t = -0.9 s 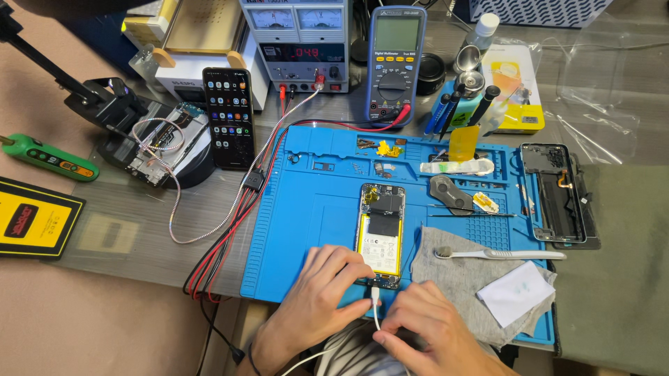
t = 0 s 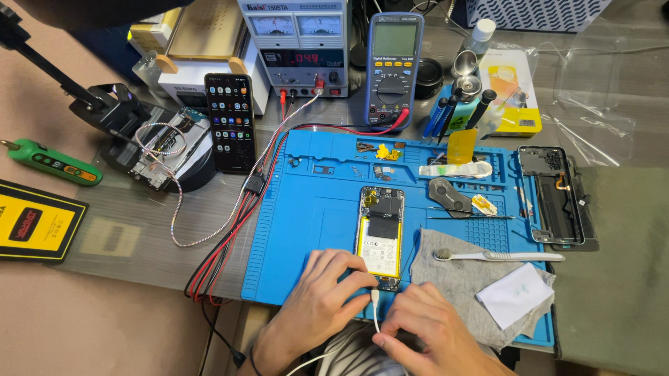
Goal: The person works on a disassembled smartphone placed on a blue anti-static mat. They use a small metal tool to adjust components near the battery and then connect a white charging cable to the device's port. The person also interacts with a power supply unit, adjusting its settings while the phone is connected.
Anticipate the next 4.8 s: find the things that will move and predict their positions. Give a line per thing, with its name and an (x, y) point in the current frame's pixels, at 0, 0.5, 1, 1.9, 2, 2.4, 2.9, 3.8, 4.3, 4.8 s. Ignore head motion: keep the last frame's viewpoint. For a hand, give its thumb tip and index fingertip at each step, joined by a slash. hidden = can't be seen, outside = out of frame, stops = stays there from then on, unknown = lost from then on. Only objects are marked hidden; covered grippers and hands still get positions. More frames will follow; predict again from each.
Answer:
right hand: (374, 337)/(388, 340) (391, 319)/(382, 320) (384, 308)/(375, 298) (378, 311)/(376, 300) (379, 312)/(375, 299) (379, 312)/(375, 299) (382, 311)/(376, 300) (381, 309)/(379, 301) (382, 309)/(378, 300) (417, 284)/(413, 274)

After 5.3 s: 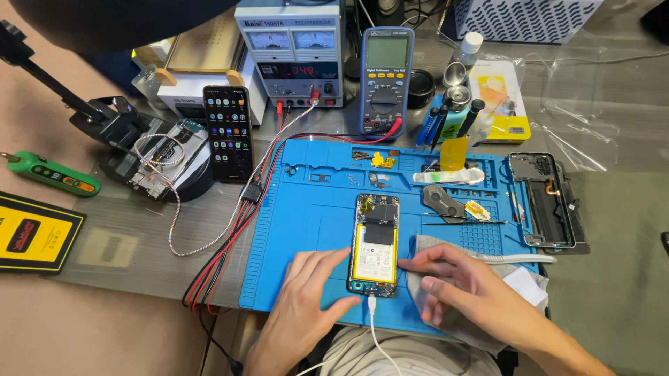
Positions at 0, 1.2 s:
left hand: (357, 302)/(351, 249) (355, 292)/(356, 272)
right hand: (424, 281)/(416, 272) (405, 271)/(392, 244)

